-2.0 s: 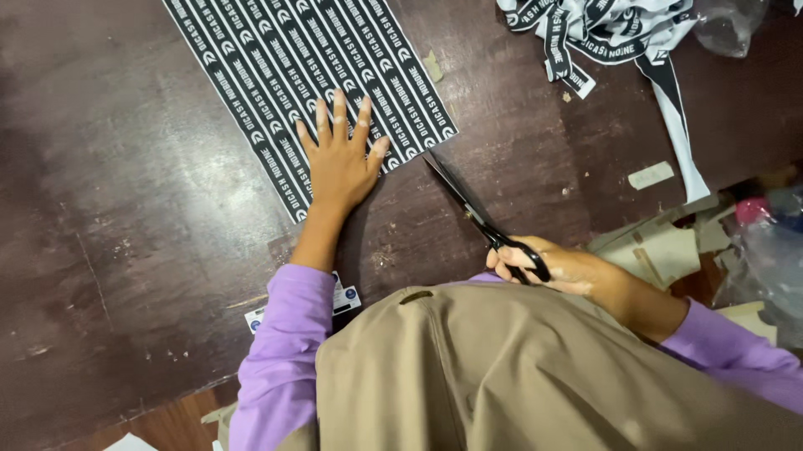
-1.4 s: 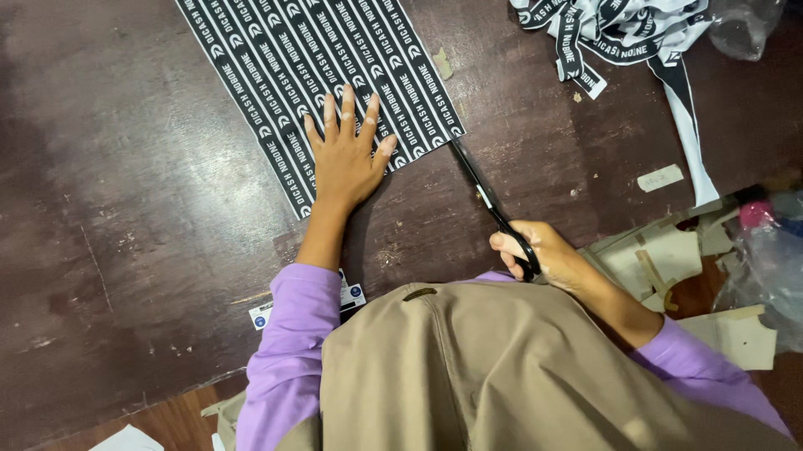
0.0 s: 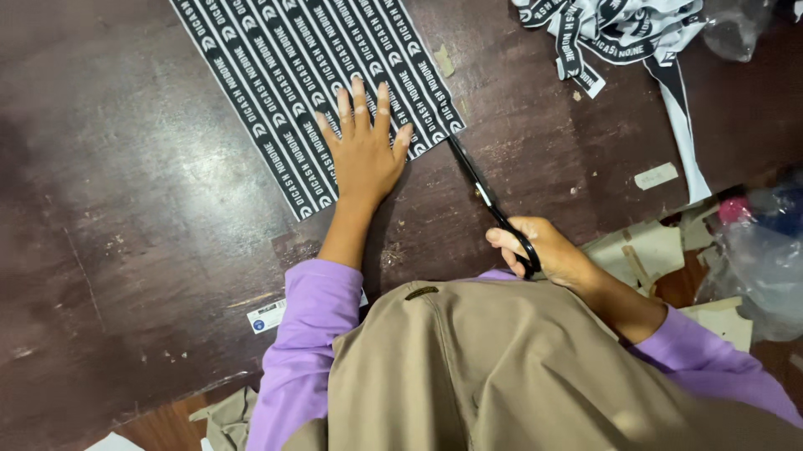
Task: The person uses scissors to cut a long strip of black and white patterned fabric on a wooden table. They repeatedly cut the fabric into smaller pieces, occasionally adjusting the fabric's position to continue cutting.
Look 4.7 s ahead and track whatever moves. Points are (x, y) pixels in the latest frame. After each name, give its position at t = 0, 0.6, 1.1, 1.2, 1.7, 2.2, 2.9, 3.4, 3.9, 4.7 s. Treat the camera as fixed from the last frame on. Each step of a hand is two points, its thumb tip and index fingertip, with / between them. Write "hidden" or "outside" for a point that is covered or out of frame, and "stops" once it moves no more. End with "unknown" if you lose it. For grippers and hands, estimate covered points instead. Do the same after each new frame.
black tailor scissors: (489, 204) (487, 200) (485, 195) (485, 193) (482, 190) (481, 187) (477, 181) (475, 176) (474, 171) (473, 166)
right hand: (488, 234)/(507, 252) (485, 231)/(504, 248) (487, 226)/(493, 240) (488, 223)/(493, 237) (484, 221)/(491, 235) (484, 219)/(491, 231) (476, 216)/(495, 228) (475, 210)/(489, 223) (476, 203)/(485, 215) (474, 199)/(485, 212)

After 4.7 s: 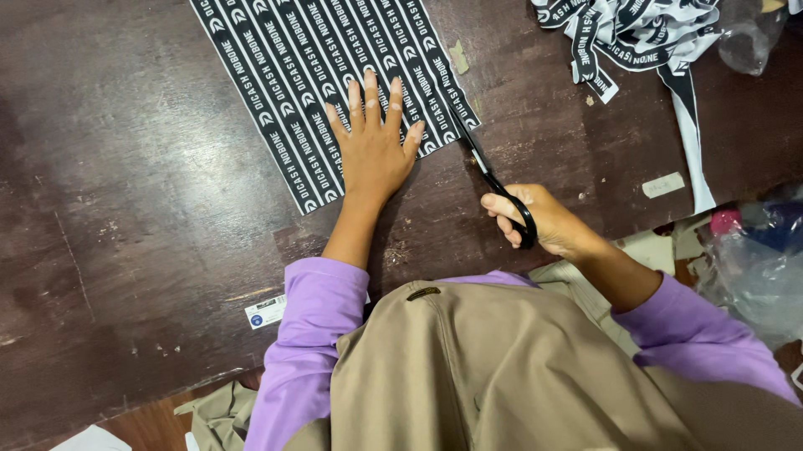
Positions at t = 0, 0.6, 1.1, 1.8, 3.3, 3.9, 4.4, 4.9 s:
black tailor scissors: (484, 167) (484, 165) (479, 161) (480, 158) (471, 142) (482, 169) stops
left hand: (421, 122)/(396, 79) (421, 123)/(396, 79) (421, 123)/(397, 79) (420, 124)/(396, 79) (411, 117)/(379, 75) (405, 114)/(377, 73) (406, 120)/(378, 79) (406, 120)/(379, 80)
right hand: (484, 200)/(494, 214) (485, 195)/(491, 210) (479, 194)/(489, 208) (480, 182)/(487, 200) (466, 172)/(485, 185) (482, 200)/(491, 217) stops

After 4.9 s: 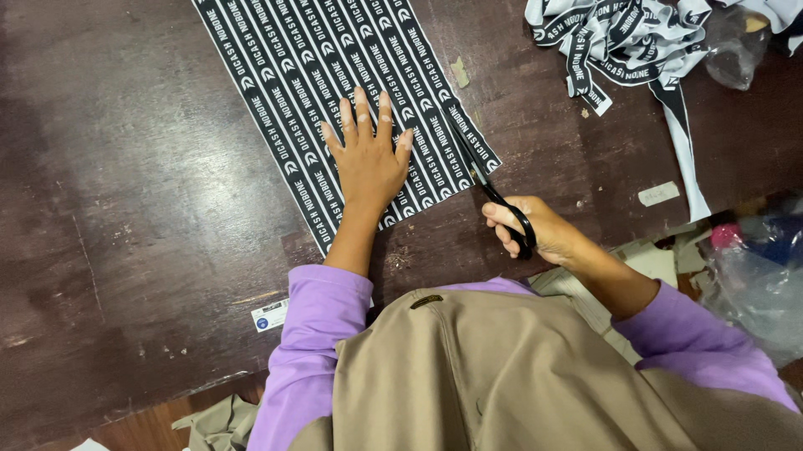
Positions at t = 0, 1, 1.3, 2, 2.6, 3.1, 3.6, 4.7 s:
black tailor scissors: (483, 180) (477, 170) (476, 169) (473, 166) (474, 160) (469, 154) (466, 150) (464, 140)
right hand: (484, 207)/(488, 224) (477, 192)/(482, 212) (474, 198)/(483, 213) (473, 189)/(480, 208) (472, 183)/(480, 204) (469, 177)/(476, 198) (468, 174)/(476, 194) (462, 164)/(472, 184)

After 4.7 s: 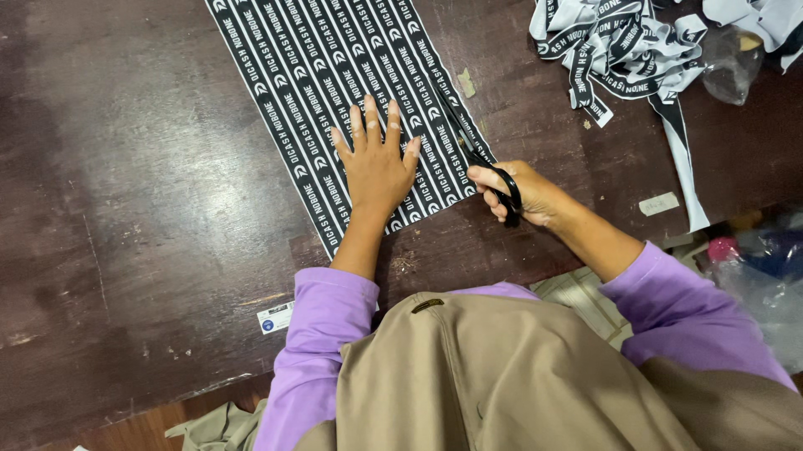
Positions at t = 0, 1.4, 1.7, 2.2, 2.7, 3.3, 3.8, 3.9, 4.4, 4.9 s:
black tailor scissors: (470, 148) (516, 109) (509, 111) (522, 95) stops
black and white printed fabric sheet: (353, 113) (348, 93) (349, 97) (356, 111) stops
left hand: (417, 139)/(393, 102) (418, 138)/(394, 100) (419, 137)/(395, 99) (417, 139)/(397, 102) (420, 146)/(399, 107) (421, 150)/(401, 112) stops
right hand: (469, 171)/(478, 191) (524, 159)/(540, 145) (521, 162)/(540, 128) (523, 153)/(548, 116) (522, 151)/(545, 114) stops

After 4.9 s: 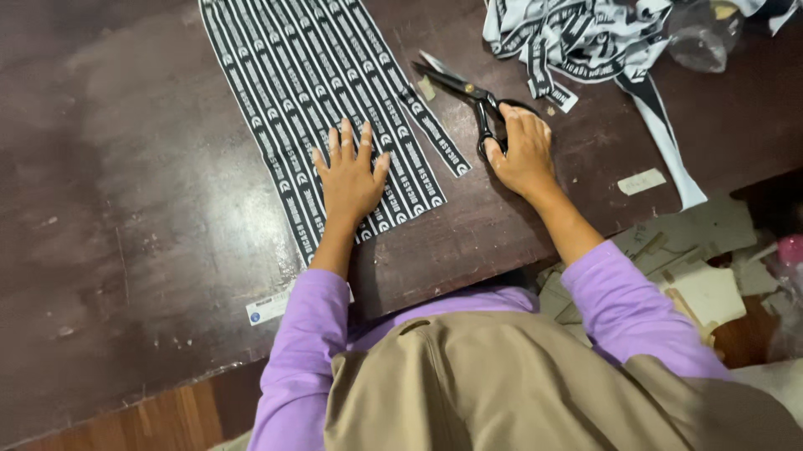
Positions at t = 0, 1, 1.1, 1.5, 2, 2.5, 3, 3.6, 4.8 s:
black and white printed fabric sheet: (326, 120) (326, 120) (326, 120) (326, 120) (326, 120) (326, 120) (326, 120) (326, 120) (353, 161)
left hand: (388, 155)/(368, 125) (387, 156)/(367, 126) (386, 154)/(367, 123) (388, 155)/(368, 124) (387, 153)/(369, 121) (387, 156)/(368, 125) (388, 155)/(366, 124) (387, 154)/(366, 123) (361, 156)/(334, 126)
right hand: (487, 142)/(501, 105) (487, 140)/(500, 107) (487, 139)/(500, 105) (487, 141)/(500, 106) (487, 142)/(500, 105) (485, 142)/(498, 105) (489, 142)/(498, 108) (490, 141)/(499, 107) (434, 238)/(451, 177)

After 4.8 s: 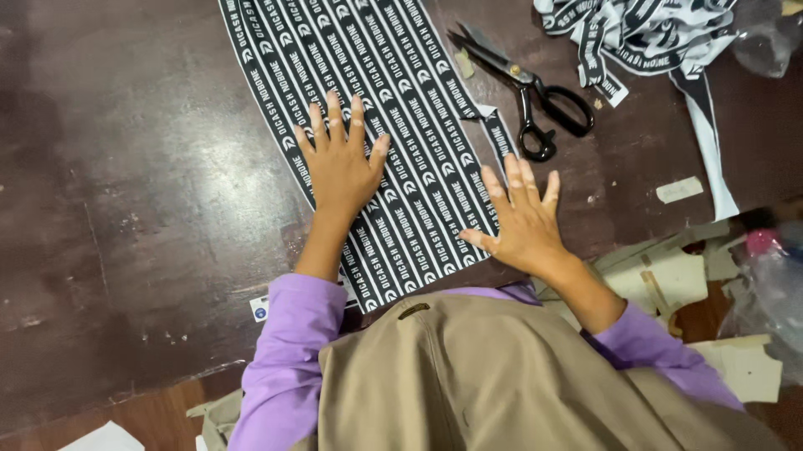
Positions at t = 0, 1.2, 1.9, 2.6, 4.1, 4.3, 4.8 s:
black tailor scissors: (522, 78) (575, 117) (577, 222) (542, 228) (523, 210) (520, 209) (518, 205)
black and white printed fabric sheet: (374, 140) (389, 151) (383, 155) (383, 148) stops
left hand: (387, 137)/(356, 97) (446, 142)/(423, 99) (443, 143)/(419, 101) (442, 142)/(420, 100) (442, 141)/(414, 99) stops
right hand: (462, 236)/(486, 169) (582, 169)/(597, 139) (597, 263)/(575, 265) (549, 274)/(555, 277) (524, 249)/(549, 257) (522, 246)/(549, 262) (518, 239)/(545, 251)

